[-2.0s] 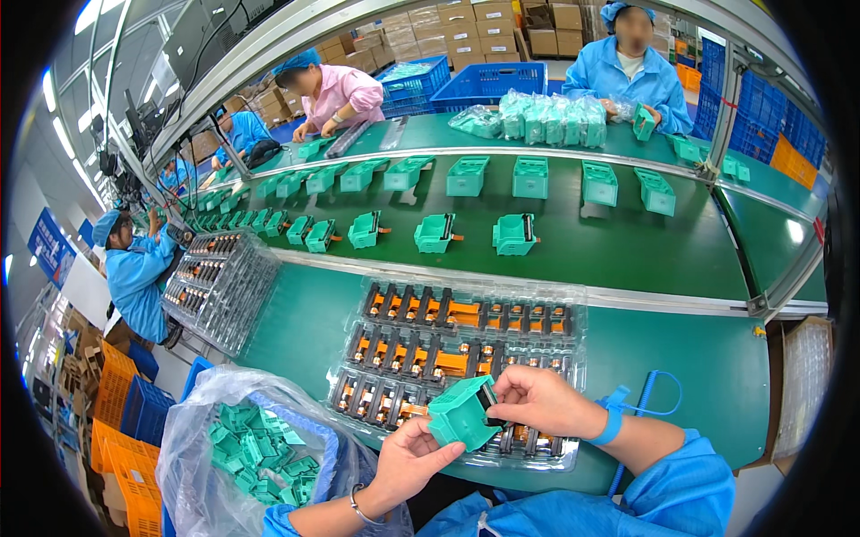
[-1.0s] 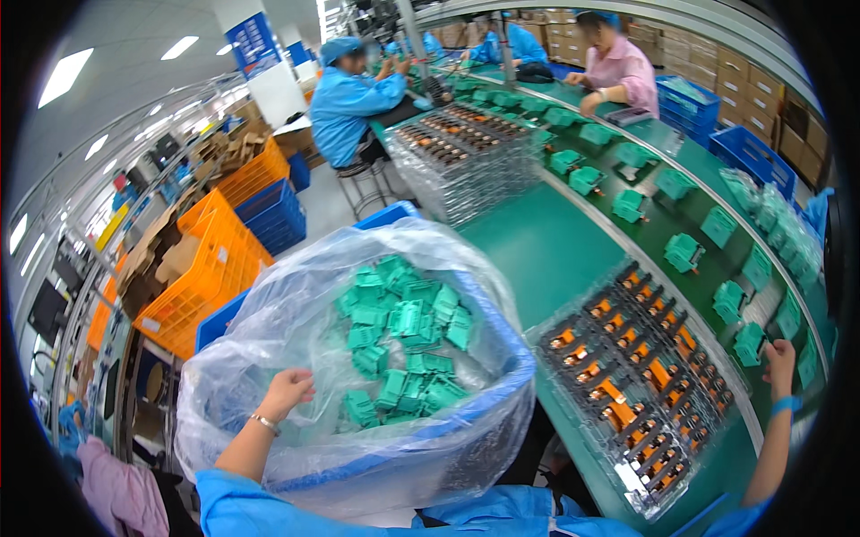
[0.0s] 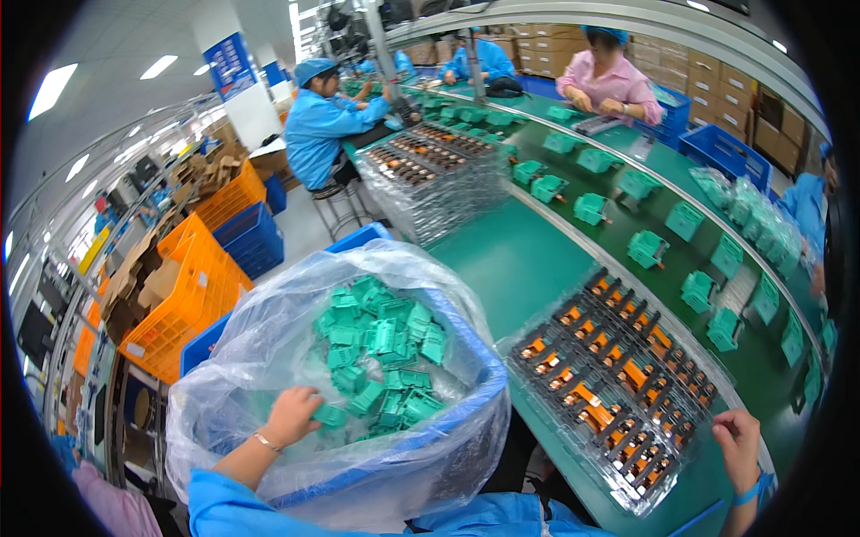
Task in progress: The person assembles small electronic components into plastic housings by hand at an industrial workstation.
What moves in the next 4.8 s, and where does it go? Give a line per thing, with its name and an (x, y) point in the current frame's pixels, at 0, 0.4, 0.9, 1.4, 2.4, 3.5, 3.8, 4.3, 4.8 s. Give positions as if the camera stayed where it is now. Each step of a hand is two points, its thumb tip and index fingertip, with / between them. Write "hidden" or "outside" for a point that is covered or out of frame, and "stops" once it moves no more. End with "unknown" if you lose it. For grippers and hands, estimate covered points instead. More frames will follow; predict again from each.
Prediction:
green plastic housing: (328, 415) (307, 311) (611, 399) (583, 384) (605, 389) (621, 408) (623, 411) (625, 418) (684, 396)
black component with orange ribbon: (654, 475) (654, 475) (654, 475) (656, 472) (692, 399) (647, 408) (646, 412) (648, 418) (708, 388)
left hand: (319, 425)/(324, 401) (292, 325)/(293, 314) (595, 413)/(606, 364) (577, 373)/(585, 368) (591, 390)/(597, 381) (593, 436)/(597, 413) (594, 440)/(599, 417) (596, 451)/(598, 430) (527, 404)/(539, 361)
right hand: (719, 428)/(720, 425) (705, 438)/(708, 429) (661, 479)/(655, 468) (657, 486)/(655, 467) (686, 413)/(689, 402) (638, 422)/(644, 411) (635, 424)/(642, 420) (636, 428)/(644, 417) (695, 412)/(703, 404)

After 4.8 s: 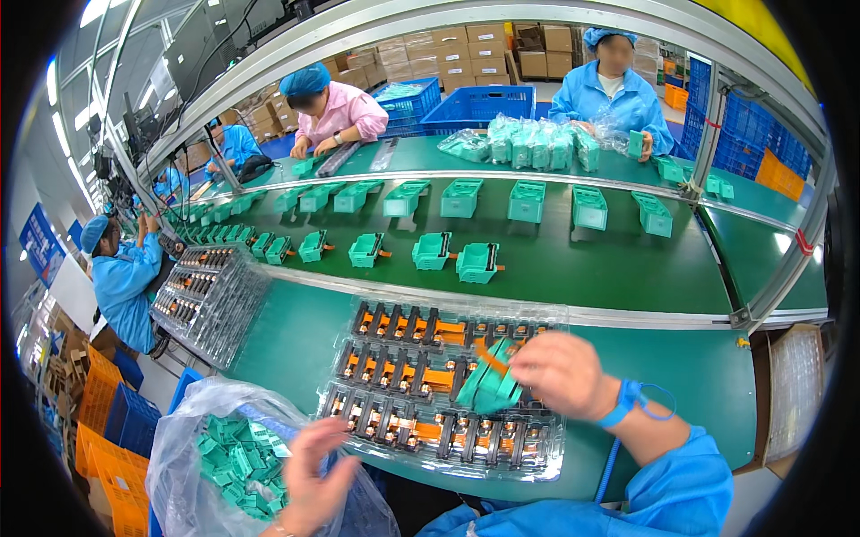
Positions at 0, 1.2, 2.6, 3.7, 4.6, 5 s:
green plastic housing: (489, 381) (483, 260) stops
black component with orange ribbon: (512, 360) (498, 254) stops
green plastic housing: hidden (292, 520) (430, 409) (417, 390) (435, 405) (443, 408)
black component with orange ribbon: hidden (510, 442) (451, 397) (473, 376) (465, 387) (469, 396)
left hand: (356, 463)/(331, 428) (298, 533)/(281, 522) (442, 441)/(403, 375) (416, 413)/(414, 402) (436, 439)/(419, 418) (444, 445)/(423, 424)
right hand: (528, 378)/(524, 371) (537, 448)/(520, 442) (460, 401)/(454, 403) (478, 393)/(484, 379) (471, 394)/(472, 384) (472, 408)/(477, 396)

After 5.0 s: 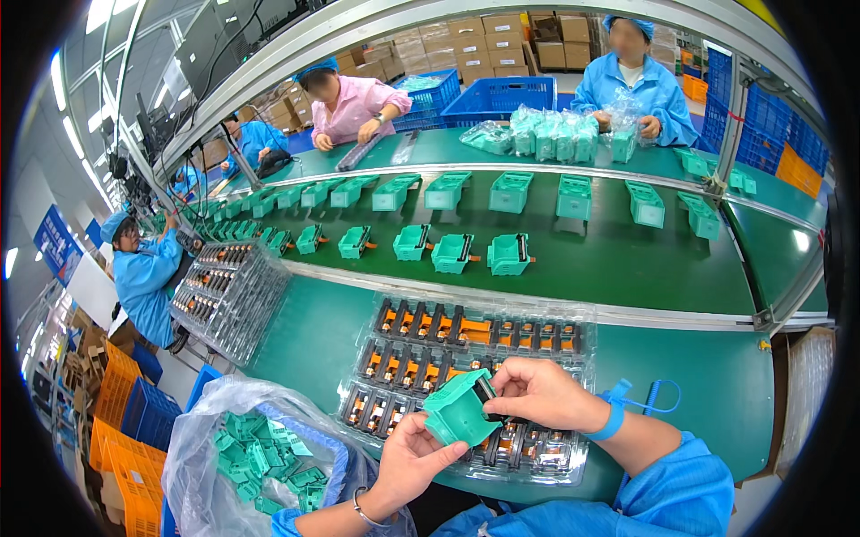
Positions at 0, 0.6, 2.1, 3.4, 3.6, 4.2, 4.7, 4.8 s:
green plastic housing: (461, 409) (575, 248) (510, 250) stops
black component with orange ribbon: (488, 397) (596, 245) (530, 245) stops
green plastic housing: hidden hidden (244, 487) (411, 405) (442, 384) (458, 407) (466, 417) (467, 419)
black component with orange ribbon: hidden hidden hidden (581, 358) (558, 363) (499, 393) (496, 401) (495, 404)
left hand: (460, 447)/(440, 425) (288, 443)/(274, 431) (204, 480)/(231, 465) (412, 426)/(415, 390) (420, 424)/(430, 401) (449, 438)/(429, 413) (458, 446)/(440, 417) (461, 449)/(443, 423)
right hand: (490, 410)/(496, 397) (595, 247)/(600, 245) (571, 356)/(569, 348) (567, 359)/(560, 362) (555, 376)/(553, 374) (507, 412)/(513, 400) (502, 408)/(507, 400) (499, 411)/(504, 403)

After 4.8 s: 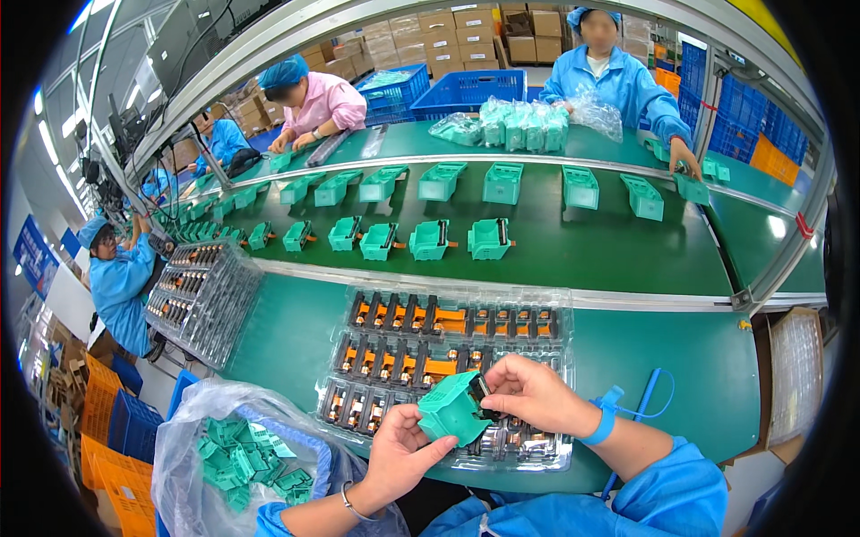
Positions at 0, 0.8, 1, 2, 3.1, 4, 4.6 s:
green plastic housing: (453, 409) (547, 249) (542, 246) (485, 253) stops
black component with orange ribbon: (481, 392) (570, 247) (561, 243) (501, 247) stops
green plastic housing: hidden hidden hidden (239, 471) (434, 442) (396, 406) (412, 417)
black component with orange ribbon: hidden hidden hidden hidden hidden (477, 373) (444, 397)
left hand: (451, 441)/(430, 415) (374, 440)/(351, 408) (267, 456)/(248, 439) (248, 474)/(224, 467) (427, 480)/(440, 438) (386, 431)/(379, 417) (411, 448)/(389, 433)
right hand: (485, 400)/(489, 391) (564, 250)/(573, 249) (555, 241)/(565, 242) (564, 308)/(564, 303) (457, 436)/(443, 410) (495, 372)/(488, 360) (459, 411)/(463, 397)

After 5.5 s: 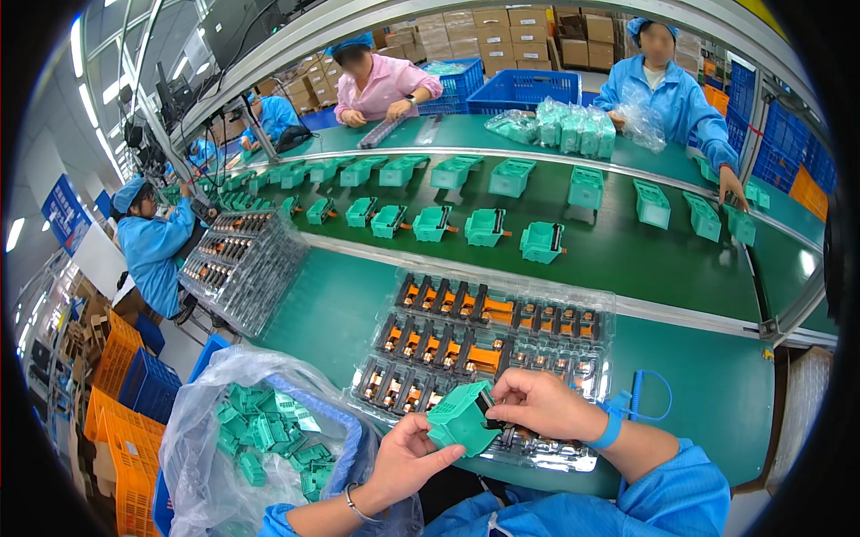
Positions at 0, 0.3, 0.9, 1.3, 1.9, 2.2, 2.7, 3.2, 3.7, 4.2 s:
green plastic housing: (461, 418) (463, 416) (613, 251) (582, 252) (547, 249) stops
black component with orange ribbon: (488, 405) (487, 404) (632, 251) (600, 251) (565, 246) stops
green plastic housing: hidden hidden hidden hidden (266, 465) (255, 476) (340, 402) (448, 381) (459, 392) (468, 402)
black component with orange ribbon: hidden hidden hidden hidden hidden hidden hidden (502, 421) (519, 376) (507, 386)
left hand: (456, 449)/(443, 429) (453, 444)/(439, 423) (430, 435)/(415, 405) (239, 461)/(230, 453) (269, 457)/(243, 456) (241, 464)/(243, 466) (304, 405)/(337, 388) (427, 398)/(427, 374) (441, 413)/(430, 383) (457, 423)/(442, 390)
right hand: (493, 412)/(498, 402) (491, 412)/(496, 402) (625, 249)/(633, 252) (601, 245)/(605, 249) (615, 268)/(614, 265) (623, 323)/(620, 316) (558, 420)/(556, 413) (524, 431)/(514, 425) (523, 391)/(525, 375) (513, 399)/(518, 382)

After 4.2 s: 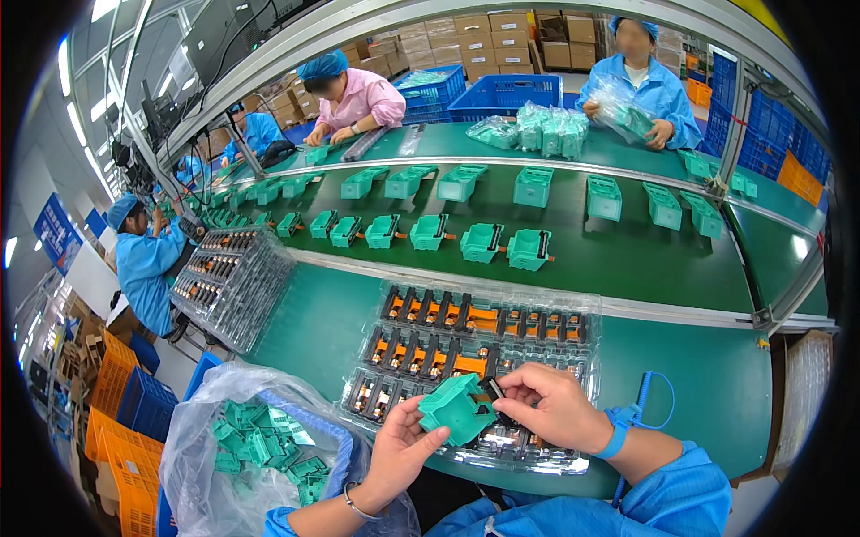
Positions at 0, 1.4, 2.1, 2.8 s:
green plastic housing: (457, 409) (467, 422) (568, 280) (566, 253)
black component with orange ribbon: (493, 393) (493, 409) (592, 279) (585, 245)
left hand: (446, 431)/(430, 399) (457, 447)/(442, 410) (279, 456)/(269, 442) (241, 494)/(233, 488)
right hand: (500, 406)/(504, 388) (493, 419)/(500, 404) (596, 278)/(600, 268) (596, 231)/(598, 236)

